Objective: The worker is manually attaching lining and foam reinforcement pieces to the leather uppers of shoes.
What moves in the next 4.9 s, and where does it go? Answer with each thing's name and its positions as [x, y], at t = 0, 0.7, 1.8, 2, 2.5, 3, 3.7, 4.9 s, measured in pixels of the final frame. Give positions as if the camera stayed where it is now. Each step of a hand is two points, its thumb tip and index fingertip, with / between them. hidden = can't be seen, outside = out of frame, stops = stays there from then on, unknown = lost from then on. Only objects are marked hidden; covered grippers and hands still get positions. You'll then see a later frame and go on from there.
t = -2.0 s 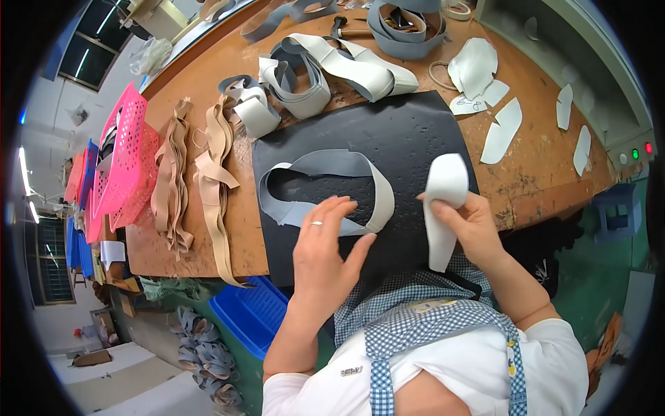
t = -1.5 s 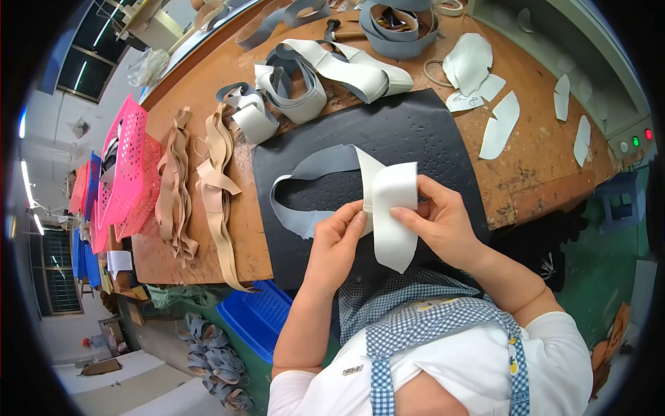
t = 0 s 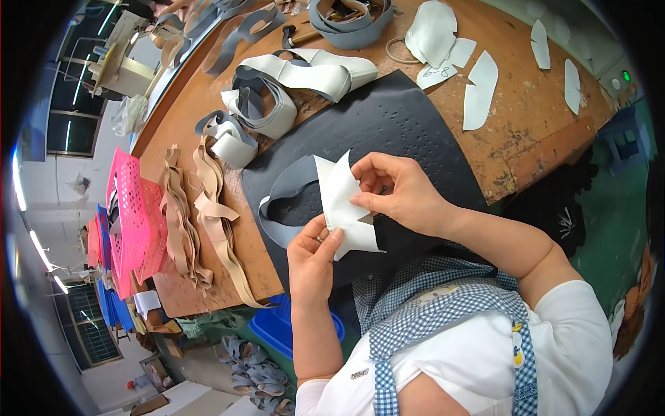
white notched reinforcement piece: [347, 206] [342, 212] [366, 204] [361, 201] [358, 203] [350, 215] [342, 215] [343, 213]
left hand: [339, 231]/[338, 210] [339, 226]/[341, 206] [327, 205]/[343, 200] [329, 207]/[345, 201] [329, 208]/[345, 205] [340, 229]/[338, 217] [340, 226]/[338, 212] [339, 236]/[330, 219]
right hand: [353, 201]/[353, 184] [343, 208]/[347, 198] [363, 209]/[361, 179] [359, 208]/[359, 178] [356, 202]/[358, 179] [345, 201]/[351, 181] [345, 205]/[349, 187] [343, 174]/[347, 142]

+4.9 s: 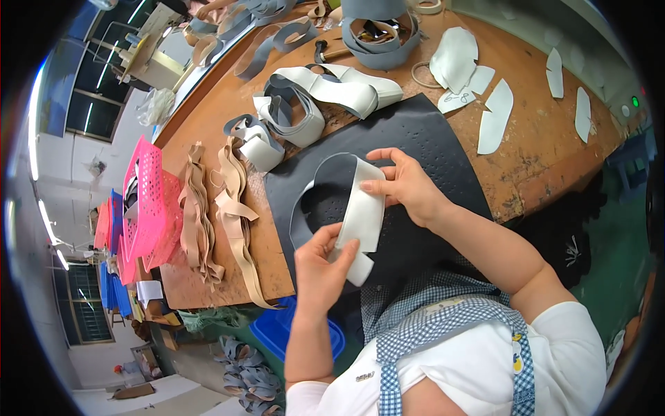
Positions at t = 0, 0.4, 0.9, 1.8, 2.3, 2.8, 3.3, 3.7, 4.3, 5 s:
white notched reinforcement piece: [362, 222] [338, 193] [384, 215] [382, 209] [390, 215] [402, 213] [396, 216] [398, 211] [382, 198] [372, 167]
grey and white leather upper loop: [335, 206] [330, 172] [379, 182] [385, 181] [388, 182] [391, 180] [384, 183] [377, 183] [361, 177] [365, 162]
left hand: [355, 243]/[348, 226] [327, 208]/[318, 197] [371, 221]/[365, 219] [383, 209]/[373, 197] [384, 208]/[378, 203] [390, 198]/[382, 196] [378, 193]/[377, 183] [353, 178]/[376, 180] [336, 170]/[358, 169] [395, 203]/[379, 183]
right hand: [365, 185]/[371, 157] [364, 212]/[349, 181] [396, 204]/[392, 204] [397, 224]/[387, 220] [400, 227]/[392, 227] [407, 223]/[393, 213] [397, 208]/[405, 214] [392, 199]/[408, 204] [386, 179]/[400, 190] [386, 148]/[394, 164]

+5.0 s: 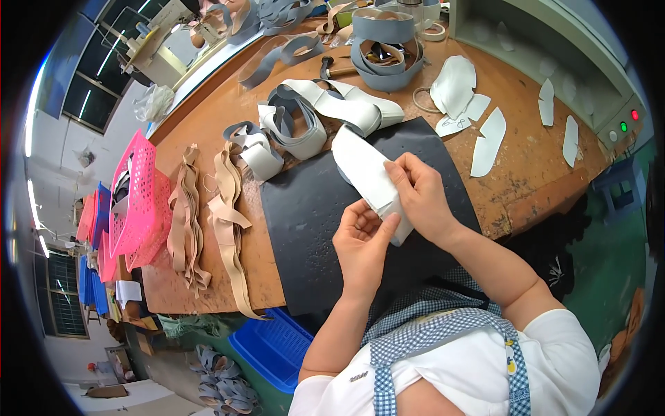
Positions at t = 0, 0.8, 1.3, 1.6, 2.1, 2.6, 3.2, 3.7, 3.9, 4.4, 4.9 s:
white notched reinforcement piece: [374, 182] [377, 215] [369, 219] [371, 234] [340, 268] hidden hidden hidden hidden hidden hidden
grey and white leather upper loop: [368, 177] [372, 192] [353, 197] [349, 210] [363, 305] [353, 180] [349, 207] [347, 215] [343, 218] [278, 261] [278, 261]
tan lining strip: [229, 214] [229, 214] [229, 214] [229, 214] [229, 214] [229, 214] [229, 214] [230, 210] [231, 206] [232, 206] [273, 283]
left hand: [394, 217]/[379, 198] [361, 209]/[367, 205] [332, 200]/[346, 191] [343, 205]/[344, 193] [353, 284]/[364, 284] [272, 250]/[255, 210] [360, 273]/[355, 248] [231, 206]/[230, 212] [218, 213]/[214, 216] [231, 208]/[231, 208] [253, 317]/[259, 302]
right hand: [389, 165]/[394, 181] [377, 187]/[377, 210] [374, 226]/[372, 229] [373, 233]/[379, 241] [455, 222]/[395, 247] [412, 167]/[403, 151] [361, 127]/[351, 127] [379, 144]/[377, 123] [380, 152]/[373, 133] [261, 219]/[254, 196] [239, 134]/[239, 129]

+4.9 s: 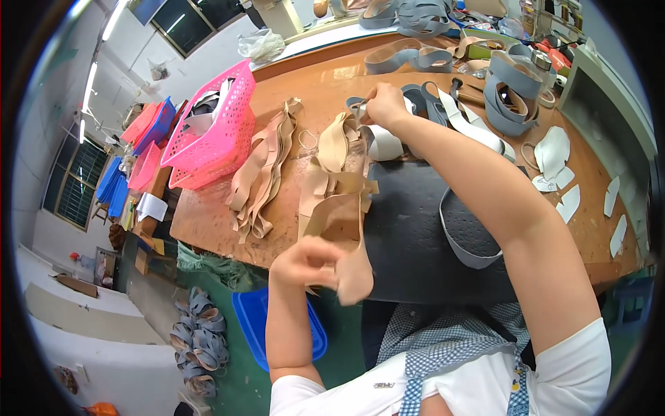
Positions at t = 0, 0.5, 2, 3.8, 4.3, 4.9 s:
tan lining strip: [351, 260] [333, 213] [221, 211] [216, 60] [151, 77] [379, 226]
tan lining strip: [338, 192] [391, 222] [307, 238] [301, 221] [303, 225] hidden
left hand: [331, 285]/[343, 273] [307, 225]/[318, 191] [191, 225]/[199, 197] [181, 60]/[196, 50] [112, 94]/[133, 67] [371, 222]/[362, 186]
right hand: [363, 110]/[364, 105] [374, 153]/[355, 138] [308, 247]/[312, 227] [268, 187]/[284, 151] [311, 158]/[312, 153] [424, 179]/[402, 218]

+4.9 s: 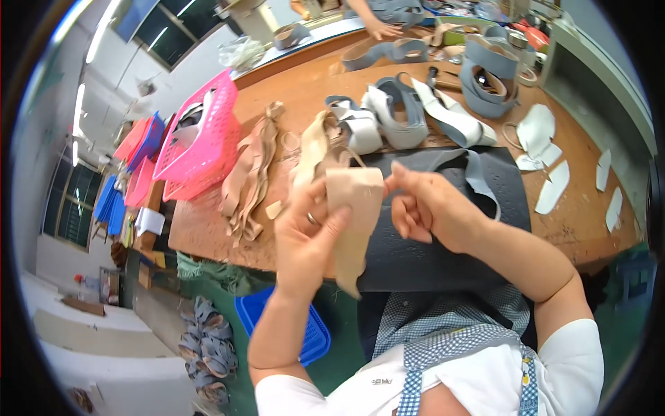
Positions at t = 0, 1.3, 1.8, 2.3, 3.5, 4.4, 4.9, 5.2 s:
grey and white leather upper loop: [470, 182] [465, 189] [442, 213] [437, 217] [438, 216] [435, 228] [435, 235] [435, 235]
tan lining strip: [353, 213] [513, 248] [438, 231] [439, 226] [434, 225] [441, 218] stops
left hand: [346, 210]/[336, 177] [452, 225]/[452, 214] [433, 250]/[434, 237] [435, 248]/[429, 226] [421, 245]/[417, 239] [426, 254]/[422, 248] [430, 257]/[427, 249] [428, 260]/[427, 254]
right hand: [395, 164]/[379, 204] [515, 264]/[503, 249] [457, 224]/[441, 222] [455, 232]/[434, 227] [467, 237]/[451, 204] [438, 237]/[438, 221] [443, 233]/[440, 222] [454, 222]/[448, 210]

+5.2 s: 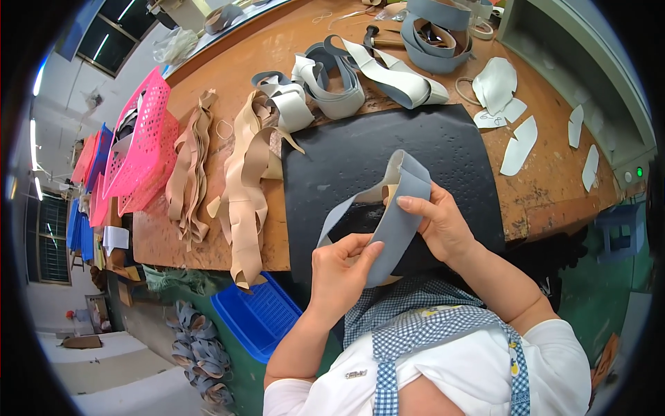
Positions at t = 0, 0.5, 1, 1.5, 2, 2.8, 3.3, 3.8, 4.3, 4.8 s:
grey and white leather upper loop: [380, 218] [372, 230] [373, 230] [371, 222] [340, 188] [370, 184] [362, 189] [373, 189] [378, 190] [381, 196]
tan lining strip: [389, 196] [386, 195] [392, 192] [383, 190] [351, 158] [397, 174] [388, 179] [401, 180] [402, 180] [404, 186]
left hand: [378, 244]/[377, 237] [390, 242]/[388, 238] [393, 238]/[393, 236] [388, 245]/[385, 242] [369, 239]/[369, 226] [353, 213]/[369, 195] [377, 221]/[370, 206] [381, 219]/[375, 208] [379, 220]/[376, 212] [371, 217]/[368, 213]
right hand: [403, 200]/[396, 185] [402, 198]/[391, 185] [406, 199]/[397, 188] [392, 180]/[391, 172] [389, 232]/[368, 187] [402, 242]/[409, 228] [395, 246]/[405, 236] [404, 234]/[411, 224] [397, 234]/[393, 221] [396, 235]/[392, 225]

